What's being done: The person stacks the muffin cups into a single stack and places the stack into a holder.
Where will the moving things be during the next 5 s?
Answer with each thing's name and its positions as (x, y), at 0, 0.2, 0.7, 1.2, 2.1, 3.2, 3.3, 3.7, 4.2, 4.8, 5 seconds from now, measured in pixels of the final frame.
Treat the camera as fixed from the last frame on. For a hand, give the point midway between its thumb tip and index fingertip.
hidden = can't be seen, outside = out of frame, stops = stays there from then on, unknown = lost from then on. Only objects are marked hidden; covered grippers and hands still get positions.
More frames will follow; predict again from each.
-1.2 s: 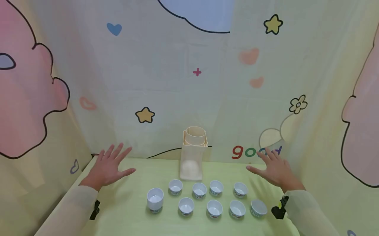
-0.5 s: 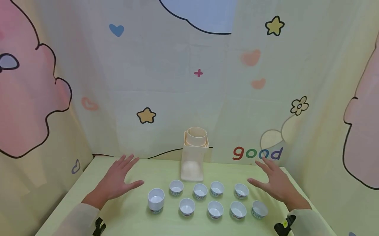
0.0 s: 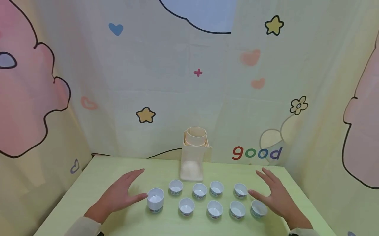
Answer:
white muffin cup with blue print: (258, 209) (258, 209) (258, 209) (258, 209) (259, 209) (259, 209) (259, 209) (260, 208) (253, 201) (240, 198) (235, 197)
left hand: (151, 177) (152, 181) (155, 188) (159, 188) (161, 190) stops
right hand: (250, 177) (252, 182) (253, 188) (255, 194) (254, 200) (255, 200) (255, 200) (255, 200) (248, 194) (236, 189) (232, 189)

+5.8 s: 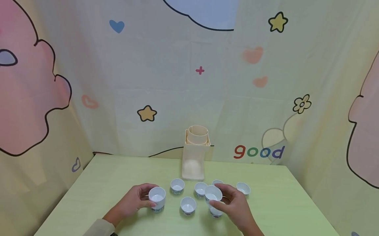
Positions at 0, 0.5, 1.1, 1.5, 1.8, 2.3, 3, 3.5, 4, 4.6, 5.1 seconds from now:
white muffin cup with blue print: (213, 195) (199, 195) (186, 194) (179, 192) (174, 190) (164, 189) (160, 188) (158, 191) (157, 194) stops
right hand: (213, 188) (200, 189) (189, 188) (182, 186) (176, 184) (168, 183) (164, 182) (162, 185) (162, 187) (161, 189) (166, 188)

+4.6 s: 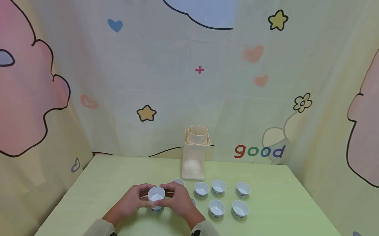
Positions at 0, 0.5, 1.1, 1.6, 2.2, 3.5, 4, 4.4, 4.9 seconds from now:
right hand: (161, 189) (165, 188) (182, 187) (200, 189) (227, 189) (237, 200) stops

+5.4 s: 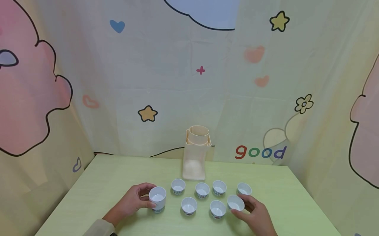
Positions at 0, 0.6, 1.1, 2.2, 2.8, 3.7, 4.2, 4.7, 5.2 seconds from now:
white muffin cup with blue print: (236, 204) (223, 197) (208, 194) (181, 192) (170, 190) (161, 187) (158, 190) (158, 192) (158, 194)
right hand: (232, 196) (220, 190) (208, 188) (184, 186) (174, 184) (166, 182) (164, 183) (164, 185) (164, 187)

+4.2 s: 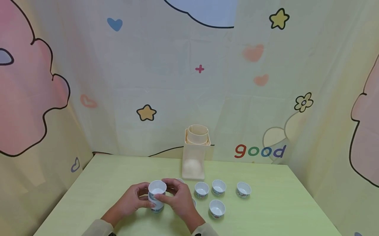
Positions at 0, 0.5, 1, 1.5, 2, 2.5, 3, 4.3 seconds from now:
right hand: (163, 182) (163, 185) (163, 187) (163, 187) (164, 188) (178, 187) (199, 188) (215, 199)

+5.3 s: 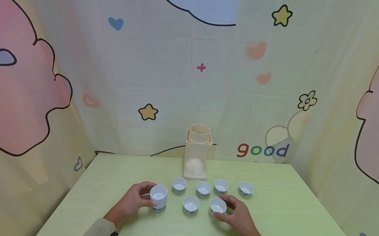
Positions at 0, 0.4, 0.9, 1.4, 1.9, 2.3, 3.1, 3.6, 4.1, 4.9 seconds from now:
white muffin cup with blue print: (218, 206) (215, 204) (209, 201) (201, 196) (192, 193) (185, 191) (172, 188) (166, 188) (161, 187) (158, 190)
right hand: (216, 199) (212, 196) (207, 193) (201, 190) (194, 188) (187, 186) (175, 184) (170, 182) (166, 181) (163, 183)

